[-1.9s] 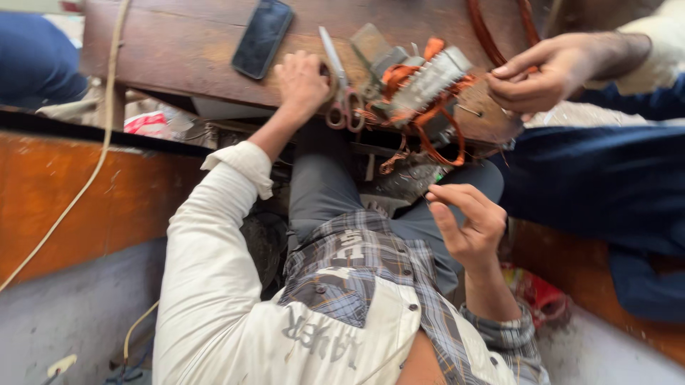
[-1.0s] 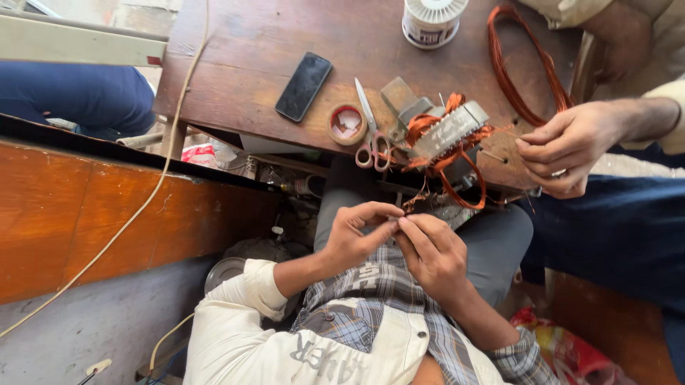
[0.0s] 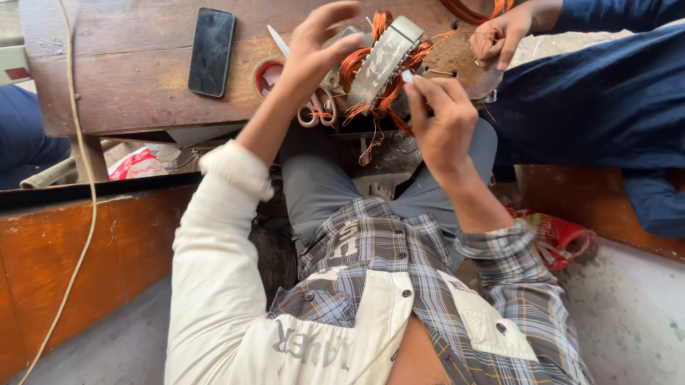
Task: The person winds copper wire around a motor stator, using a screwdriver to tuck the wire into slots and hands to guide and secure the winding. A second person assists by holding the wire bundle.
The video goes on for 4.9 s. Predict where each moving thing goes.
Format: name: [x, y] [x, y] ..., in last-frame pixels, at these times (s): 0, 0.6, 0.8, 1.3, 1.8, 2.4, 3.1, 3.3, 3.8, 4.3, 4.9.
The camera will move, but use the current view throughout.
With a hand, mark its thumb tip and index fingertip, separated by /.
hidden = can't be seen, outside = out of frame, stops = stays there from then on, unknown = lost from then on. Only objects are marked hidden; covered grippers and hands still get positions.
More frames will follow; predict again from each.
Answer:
motor stator with copper windings: [383, 64] [384, 58] [386, 56] [387, 61] [387, 62] [409, 57] [410, 57] [408, 55] [376, 64] [352, 85] [352, 85]
left hand: [355, 40]/[353, 8] [391, 57]/[398, 37] [387, 60]/[396, 40] [386, 62]/[392, 45] [380, 58]/[386, 41] [377, 58]/[384, 30] [360, 57]/[367, 47] [362, 79]/[371, 40] [342, 62]/[357, 16] [373, 161]/[390, 153] [277, 148]/[276, 167]
right hand: [413, 83]/[417, 78] [407, 77]/[414, 78] [416, 79]/[423, 70] [408, 75]/[415, 70] [411, 75]/[416, 63] [414, 77]/[420, 74] [412, 109]/[400, 91] [395, 131]/[417, 86] [406, 154]/[408, 130] [520, 98]/[515, 83] [473, 108]/[473, 102]

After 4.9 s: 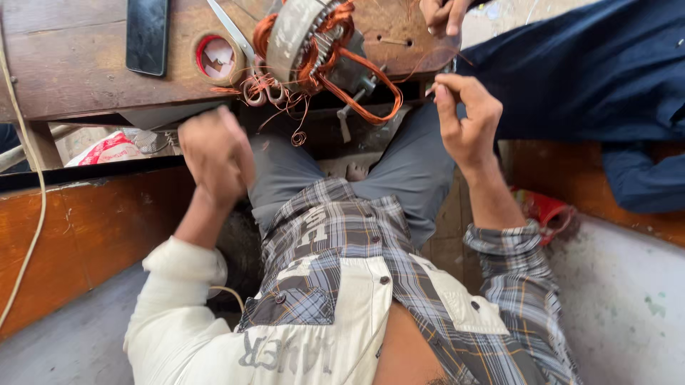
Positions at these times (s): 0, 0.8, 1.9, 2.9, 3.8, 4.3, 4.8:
motor stator with copper windings: [300, 36] [300, 36] [300, 36] [323, 28] [327, 32] [331, 28] [314, 38]
left hand: [238, 124]/[238, 145] [391, 175]/[374, 121] outside [320, 48]/[336, 25] [305, 29]/outside [302, 36]/[320, 12] outside
right hand: [444, 77]/[443, 71] [356, 123]/[323, 114] [350, 69]/[384, 40] [355, 50]/[356, 30] [352, 46]/[355, 37] [356, 48]/[359, 44] [393, 62]/[413, 44]

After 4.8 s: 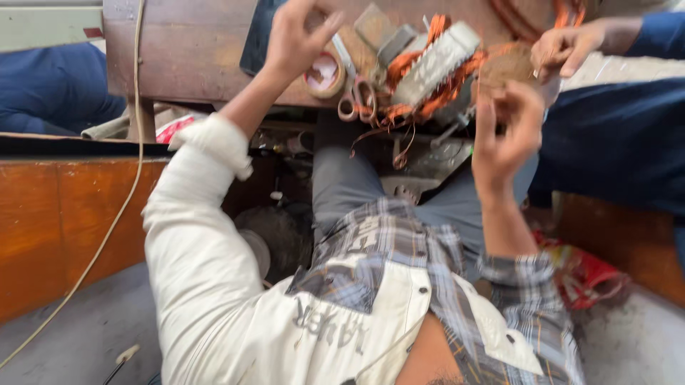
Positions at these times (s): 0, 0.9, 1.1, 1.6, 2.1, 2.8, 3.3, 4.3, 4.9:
motor stator with copper windings: [436, 66] [436, 66] [436, 66] [436, 66] [436, 66] [439, 75] [466, 70] [453, 75] [473, 82]
small white insulation strip: hidden [330, 63] [364, 138] [394, 177] [472, 90] hidden hidden hidden hidden
left hand: [344, 24]/[336, 16] [324, 65]/[324, 58] [350, 142]/[348, 136] [384, 186]/[392, 166] [392, 40]/[395, 24] [429, 58]/[441, 43] [379, 78]/[423, 62] [387, 99]/[395, 89] [399, 102]/[415, 85]
right hand: [489, 100]/[513, 86] [459, 138]/[465, 134] [388, 172]/[394, 162] [398, 185]/[404, 171] [479, 101]/[488, 95] [465, 86]/[472, 86] [428, 114]/[431, 91] [436, 123]/[444, 107] [429, 132]/[430, 120]

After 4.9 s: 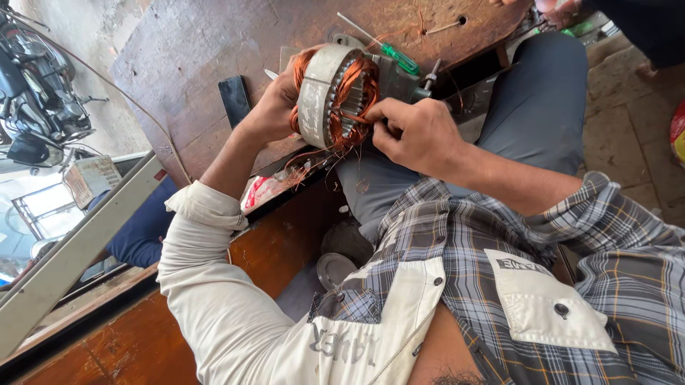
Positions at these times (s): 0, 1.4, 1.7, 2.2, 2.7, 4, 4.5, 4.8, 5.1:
motor stator with copper windings: [331, 96] [310, 95] [317, 102] [318, 102] [314, 103] [295, 88] [307, 95] [309, 92] [311, 84]
green-handled screwdriver: [385, 48] [474, 70] [402, 163] [389, 160] [381, 155] [458, 121] [409, 3] stops
left hand: [334, 115]/[339, 88] [310, 162]/[286, 103] [312, 174]/[285, 109] [314, 176]/[287, 110] [313, 170]/[289, 107] [260, 97]/[280, 78] [342, 95]/[349, 64] stops
right hand: [376, 126]/[370, 113] [454, 65]/[458, 57] [417, 180]/[409, 158] [399, 178]/[391, 155] [394, 169]/[381, 147] [442, 104]/[448, 108] [402, 53]/[401, 48] [372, 105]/[371, 94] [375, 101]/[373, 90]

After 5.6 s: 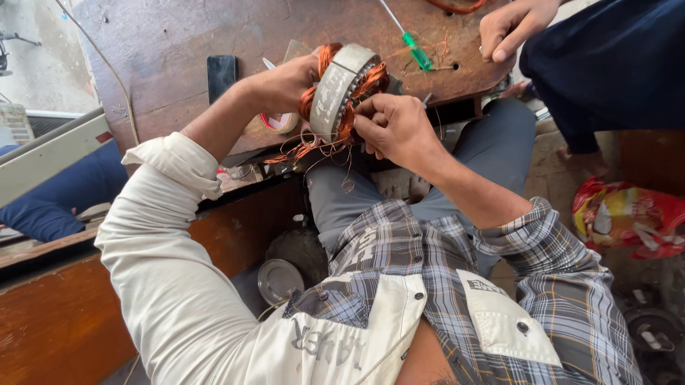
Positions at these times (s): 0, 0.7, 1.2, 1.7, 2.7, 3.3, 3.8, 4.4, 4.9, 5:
motor stator with copper windings: [342, 92] [344, 95] [346, 97] [353, 96] [356, 96] [346, 101] [354, 104] [358, 101] [353, 105] [351, 108]
left hand: [337, 114]/[347, 91] [337, 117]/[354, 65] [337, 127]/[366, 64] [333, 125]/[353, 94] [337, 136]/[347, 111] [338, 135]/[352, 106] [327, 130]/[352, 109] [338, 163]/[338, 115] [340, 163]/[335, 113] [337, 171]/[334, 113]
right hand: [354, 116]/[355, 119] [360, 130]/[361, 133] [360, 132]/[360, 131] [368, 139]/[365, 127] [365, 139]/[363, 124] [361, 139]/[363, 135] [366, 142]/[366, 135] [367, 137]/[371, 133] [369, 148]/[376, 147] [368, 148]/[374, 142]

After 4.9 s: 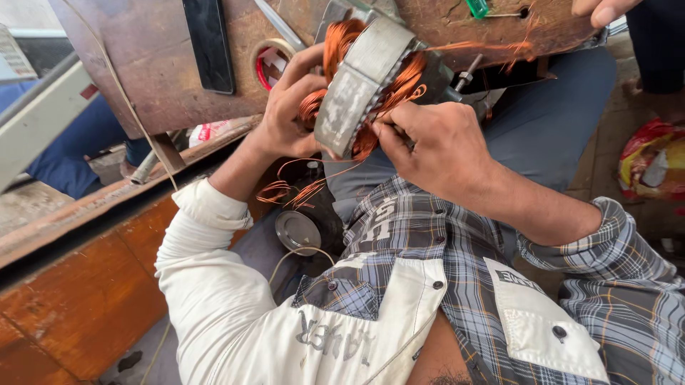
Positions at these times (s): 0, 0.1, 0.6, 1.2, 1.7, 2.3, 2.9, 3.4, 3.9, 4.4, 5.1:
small white insulation strip: hidden hidden hidden hidden hidden hidden [345, 211] [411, 176] [375, 129] stops
left hand: [345, 144]/[339, 81] [342, 154]/[337, 81] [271, 78]/[262, 72] [282, 51]/[279, 37] [288, 58]/[282, 54] [271, 87]/[269, 76] [353, 217]/[348, 199] [300, 178]/[300, 177] [325, 171]/[344, 94] [333, 173]/[354, 97] [330, 168]/[354, 88]
right hand: [382, 131]/[390, 128] [380, 131]/[388, 124] [434, 182]/[427, 168] [428, 178]/[423, 164] [427, 173]/[424, 159] [393, 197]/[389, 185] [356, 224]/[352, 208] [422, 174]/[418, 169] [386, 134]/[386, 124] [383, 131]/[383, 121] [378, 131]/[380, 122]

